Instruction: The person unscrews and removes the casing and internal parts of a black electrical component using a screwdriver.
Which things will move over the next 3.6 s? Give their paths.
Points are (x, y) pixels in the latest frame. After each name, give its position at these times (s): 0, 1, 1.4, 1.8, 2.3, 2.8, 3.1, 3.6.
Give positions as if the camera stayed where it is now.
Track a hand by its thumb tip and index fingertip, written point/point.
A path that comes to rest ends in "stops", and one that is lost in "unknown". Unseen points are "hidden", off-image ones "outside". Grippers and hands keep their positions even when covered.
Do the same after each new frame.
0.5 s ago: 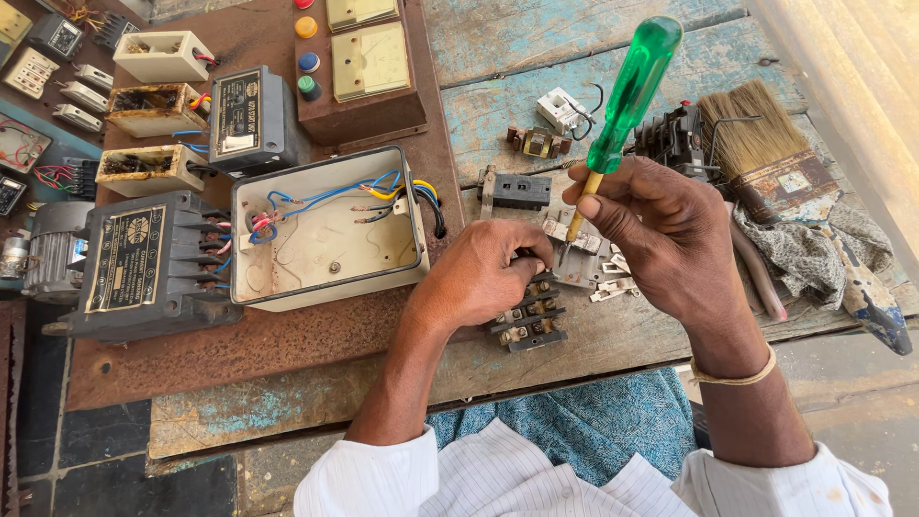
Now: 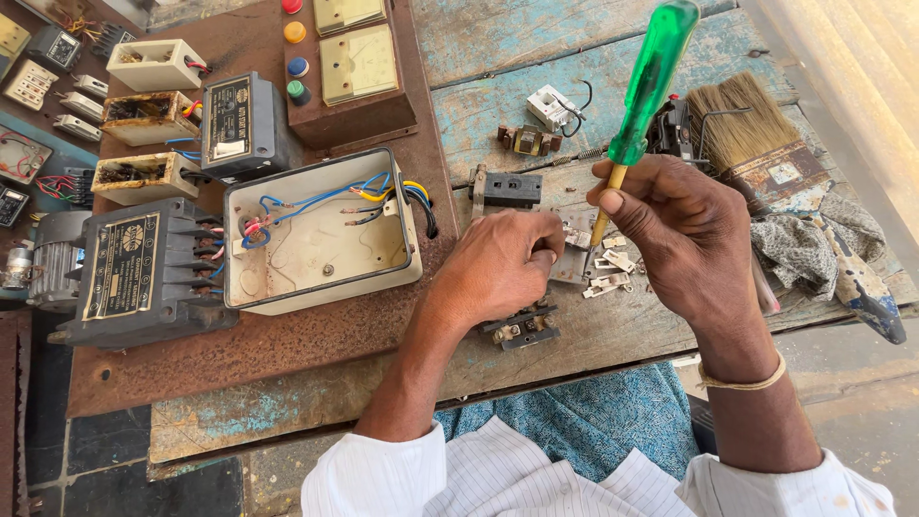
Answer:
green-handled screwdriver: (633, 132) (637, 172) (569, 236) (555, 250) (531, 264) (529, 262) (571, 238) (663, 210)
black contact block with metal terminals: (520, 323) (520, 323) (520, 323) (513, 319) (506, 322) (505, 322) (516, 326) (498, 295)
left hand: (543, 256)/(554, 251) (546, 233)/(554, 230) (527, 246)/(535, 243) (519, 249)/(526, 247) (517, 256)/(521, 253) (517, 257)/(517, 250) (522, 262)/(527, 255) (619, 255)/(629, 252)
right hand: (608, 202)/(605, 180) (633, 213)/(614, 213) (566, 278)/(566, 270) (557, 292)/(555, 275) (538, 317)/(547, 304) (539, 300)/(554, 288) (585, 279)/(595, 281) (671, 247)/(690, 242)

